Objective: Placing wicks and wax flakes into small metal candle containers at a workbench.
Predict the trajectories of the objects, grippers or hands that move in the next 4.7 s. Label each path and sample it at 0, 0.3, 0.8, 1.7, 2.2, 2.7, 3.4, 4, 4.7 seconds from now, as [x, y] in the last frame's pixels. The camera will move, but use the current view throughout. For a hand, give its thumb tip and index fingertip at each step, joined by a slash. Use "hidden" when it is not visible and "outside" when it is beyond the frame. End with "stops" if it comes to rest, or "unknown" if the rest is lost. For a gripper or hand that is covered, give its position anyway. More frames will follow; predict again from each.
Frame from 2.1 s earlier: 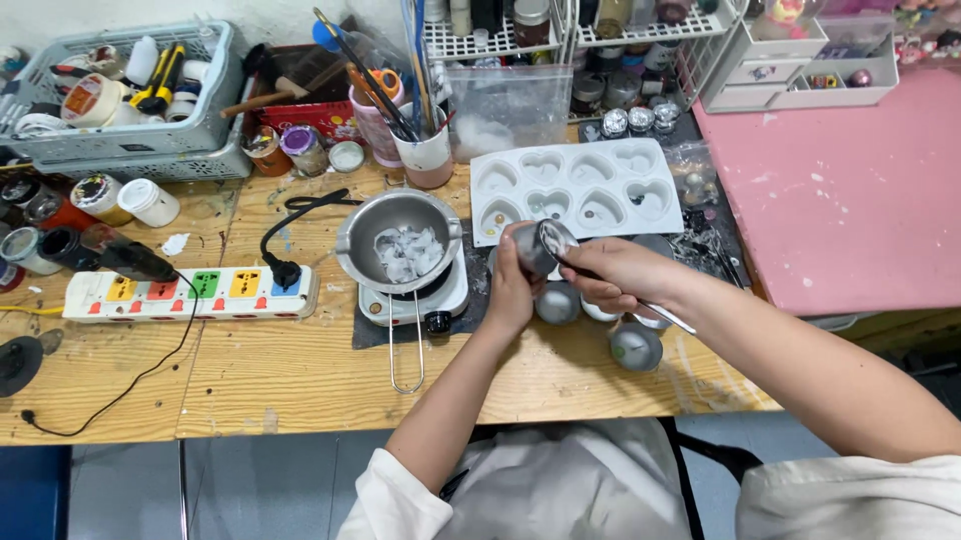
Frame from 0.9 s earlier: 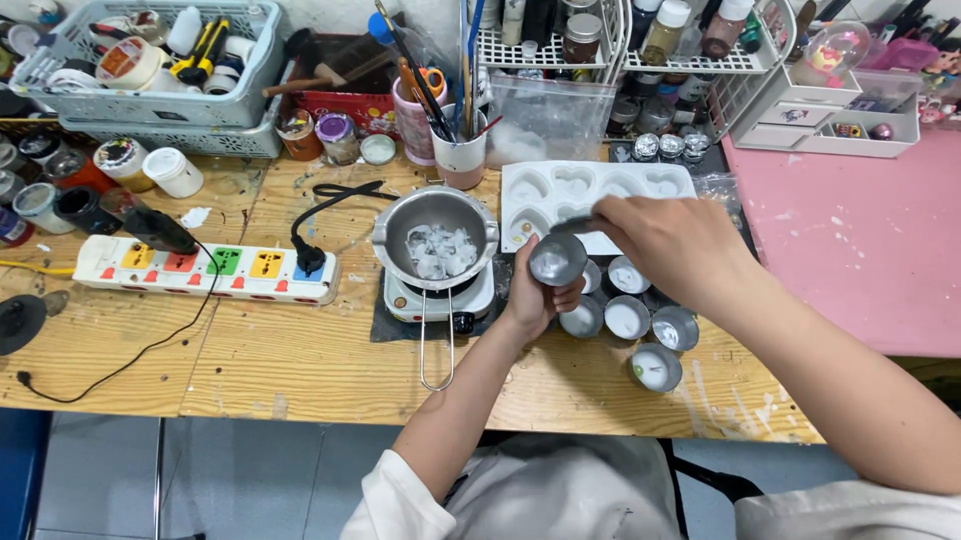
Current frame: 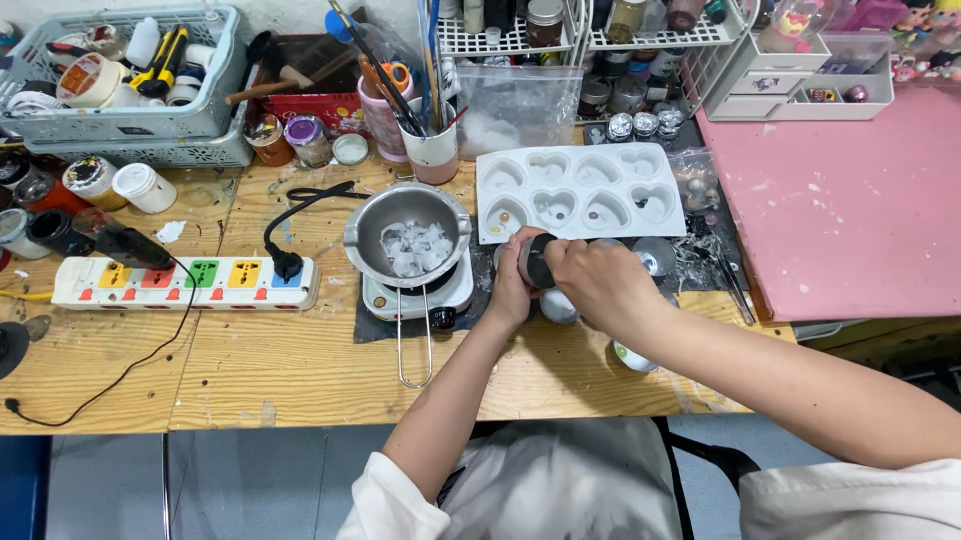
metal spoon: [550, 262] [555, 272] [559, 274] [560, 288] [606, 319] [620, 306] [601, 306] [619, 309] [447, 193]
small metal candle tin: [536, 261] [541, 269] [547, 270] [551, 288] [556, 276] [553, 255] [553, 264] [558, 255] hidden
left hand: [511, 236]/[548, 244] [520, 239]/[553, 250] [526, 240]/[560, 252] [542, 251]/[550, 289] [531, 239]/[557, 259] [534, 255]/[561, 234] [528, 235]/[549, 253] [530, 246]/[567, 232] [508, 233]/[542, 235]
right hand: [577, 267]/[577, 258] [584, 273]/[582, 262] [588, 278]/[588, 271] [601, 324]/[587, 275] [556, 285]/[568, 290] [561, 266]/[565, 289] [554, 275]/[574, 283] [565, 264]/[572, 292] [429, 215]/[472, 188]

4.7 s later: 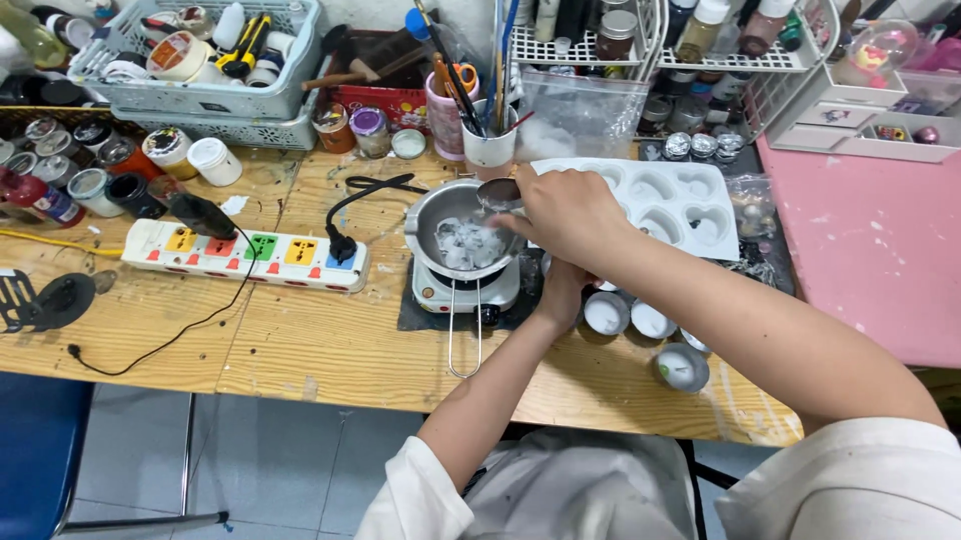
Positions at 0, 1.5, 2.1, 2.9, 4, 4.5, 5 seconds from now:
metal spoon: [514, 195] [515, 202] [638, 232] [685, 300] [727, 263] [771, 302] [765, 304]
small metal candle tin: hidden [589, 254] [589, 262] [647, 335] [635, 359] stops
left hand: [562, 241]/[593, 246] [558, 228]/[600, 245] [558, 233]/[599, 238] [615, 268]/[616, 269] [613, 293]/[609, 283] [607, 303]/[607, 287] [581, 335]/[570, 290]
right hand: [494, 215]/[537, 192] [505, 223]/[514, 196] [620, 262]/[626, 241] [667, 314]/[658, 296] [722, 284]/[717, 262] [756, 307]/[776, 288] [755, 305]/[766, 296]

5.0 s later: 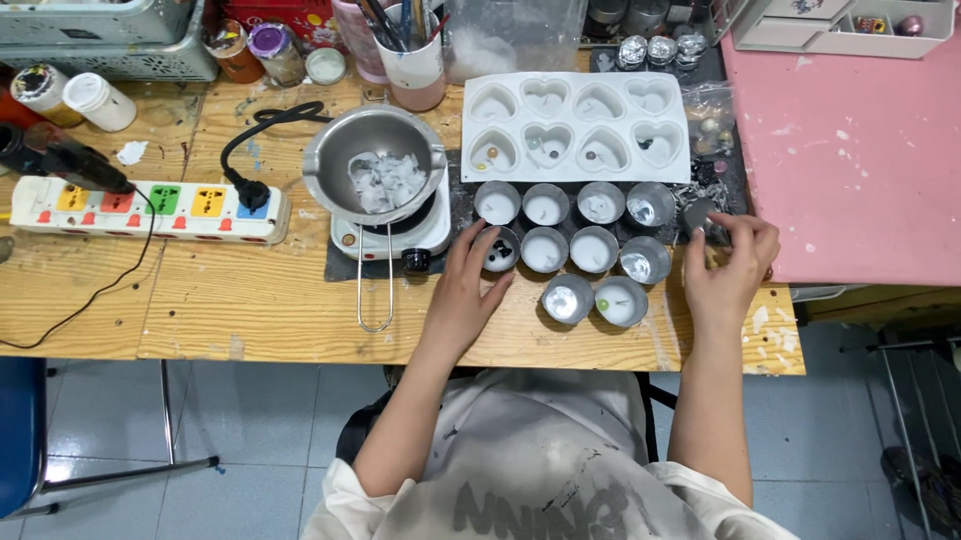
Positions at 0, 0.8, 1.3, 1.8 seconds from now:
metal spoon: [701, 234] [681, 282] stops
right hand: [700, 234]/[711, 224] [698, 230]/[708, 223] [509, 267]/[507, 245] [528, 230]/[524, 221]

